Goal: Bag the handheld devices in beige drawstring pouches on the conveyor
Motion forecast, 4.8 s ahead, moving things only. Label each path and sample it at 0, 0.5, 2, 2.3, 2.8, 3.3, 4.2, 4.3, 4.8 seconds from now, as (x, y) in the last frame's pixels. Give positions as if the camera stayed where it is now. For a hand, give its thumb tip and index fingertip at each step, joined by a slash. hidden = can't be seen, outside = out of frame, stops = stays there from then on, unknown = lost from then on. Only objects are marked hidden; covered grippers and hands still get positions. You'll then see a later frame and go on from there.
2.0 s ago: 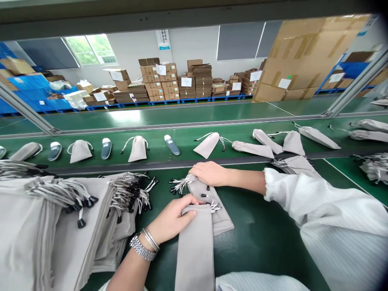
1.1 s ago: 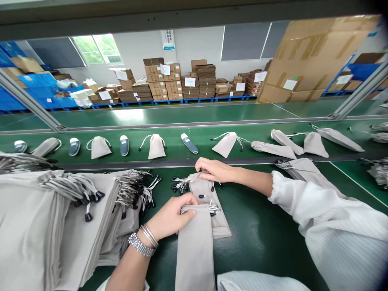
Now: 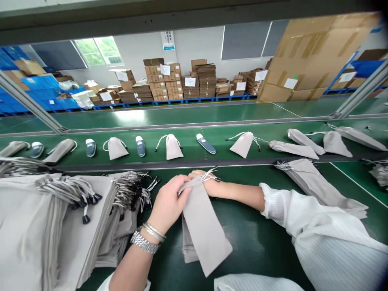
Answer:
blue and white handheld device: (141, 146) (141, 146) (141, 146) (141, 146) (181, 146) (192, 148) hidden hidden hidden
blue and white handheld device: (90, 148) (90, 148) (90, 148) (90, 148) (90, 148) (90, 148) (90, 148) (90, 148) (158, 147)
beige drawstring pouch: (205, 226) (202, 222) (199, 197) (224, 161) (233, 131) stops
beige drawstring pouch: hidden hidden (208, 237) (208, 237) (195, 215) (196, 215) (218, 155) (224, 147) (257, 132)
beige drawstring pouch: hidden hidden hidden hidden hidden hidden (197, 219) (197, 219) (194, 210)
left hand: (190, 190)/(191, 186) (182, 189)/(182, 192) (159, 168)/(151, 176) (180, 186)/(177, 182) (177, 188)/(179, 194) (178, 190)/(179, 193) (174, 188)/(173, 185) (176, 191)/(179, 190) (175, 189)/(178, 195)
right hand: (190, 189)/(190, 190) (208, 145)/(209, 140) (211, 145)/(211, 147) (250, 108)/(254, 106) (180, 148)/(183, 140) (184, 146)/(189, 135) (234, 110)/(240, 103) (216, 114)/(216, 102) (160, 151)/(161, 143)

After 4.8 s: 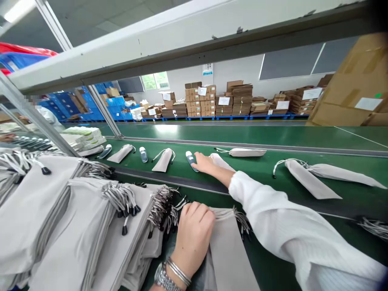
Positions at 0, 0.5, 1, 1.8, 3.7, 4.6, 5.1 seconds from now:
blue and white handheld device: (192, 161) (215, 162) hidden hidden hidden hidden hidden
beige drawstring pouch: (230, 252) (240, 263) (245, 275) (251, 171) stops
bundle of beige pouches: hidden hidden hidden hidden (226, 258) (207, 243) outside
bundle of beige pouches: hidden hidden hidden hidden (204, 236) (207, 213) outside
left hand: (210, 217)/(213, 225) (214, 219)/(209, 226) (201, 213)/(190, 220) (216, 215)/(214, 212) (211, 255)/(221, 236) (206, 244)/(209, 227) unknown
right hand: (193, 165)/(195, 158) (206, 162)/(209, 155) (246, 207)/(235, 196) (225, 158)/(220, 138) (218, 216)/(215, 212) (245, 201)/(243, 201) unknown

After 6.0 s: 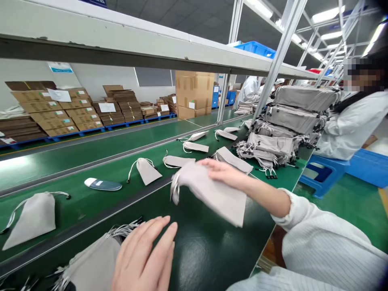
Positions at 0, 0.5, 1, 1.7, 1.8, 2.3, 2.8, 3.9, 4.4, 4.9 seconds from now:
blue and white handheld device: (103, 185) (103, 185) (103, 185) (103, 185) (103, 185) (103, 185) (90, 192) hidden hidden hidden
beige drawstring pouch: (97, 265) (97, 265) (97, 265) outside outside outside hidden hidden hidden hidden
bundle of beige pouches: (213, 192) (200, 189) (190, 187) (85, 270) stops

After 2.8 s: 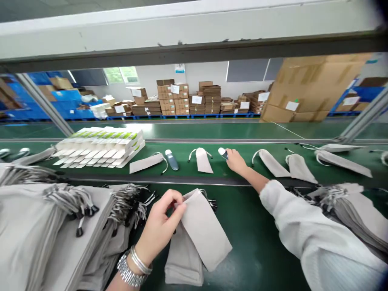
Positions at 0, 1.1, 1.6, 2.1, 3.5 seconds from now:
blue and white handheld device: (172, 160) (172, 160) (172, 160) (172, 160) (192, 182)
beige drawstring pouch: (205, 230) hidden hidden (228, 170) (259, 151)
beige drawstring pouch: hidden hidden hidden (196, 211) (183, 241)

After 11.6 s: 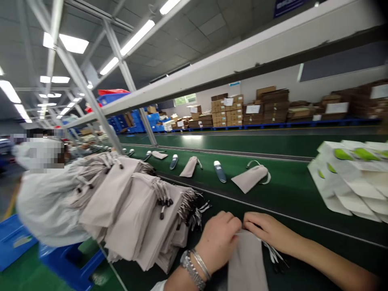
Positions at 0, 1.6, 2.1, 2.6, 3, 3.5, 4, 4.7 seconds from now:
beige drawstring pouch: (247, 264) (277, 232) (316, 210) hidden (272, 171) (287, 182) stops
left hand: (236, 237)/(239, 236) (232, 214)/(223, 222) unknown
right hand: (245, 223)/(251, 235) (240, 211)/(237, 213) (318, 179)/(296, 169) (288, 160)/(282, 152) (266, 175)/(259, 163) (258, 185)/(251, 179) (255, 188)/(249, 183) (251, 194)/(245, 190)

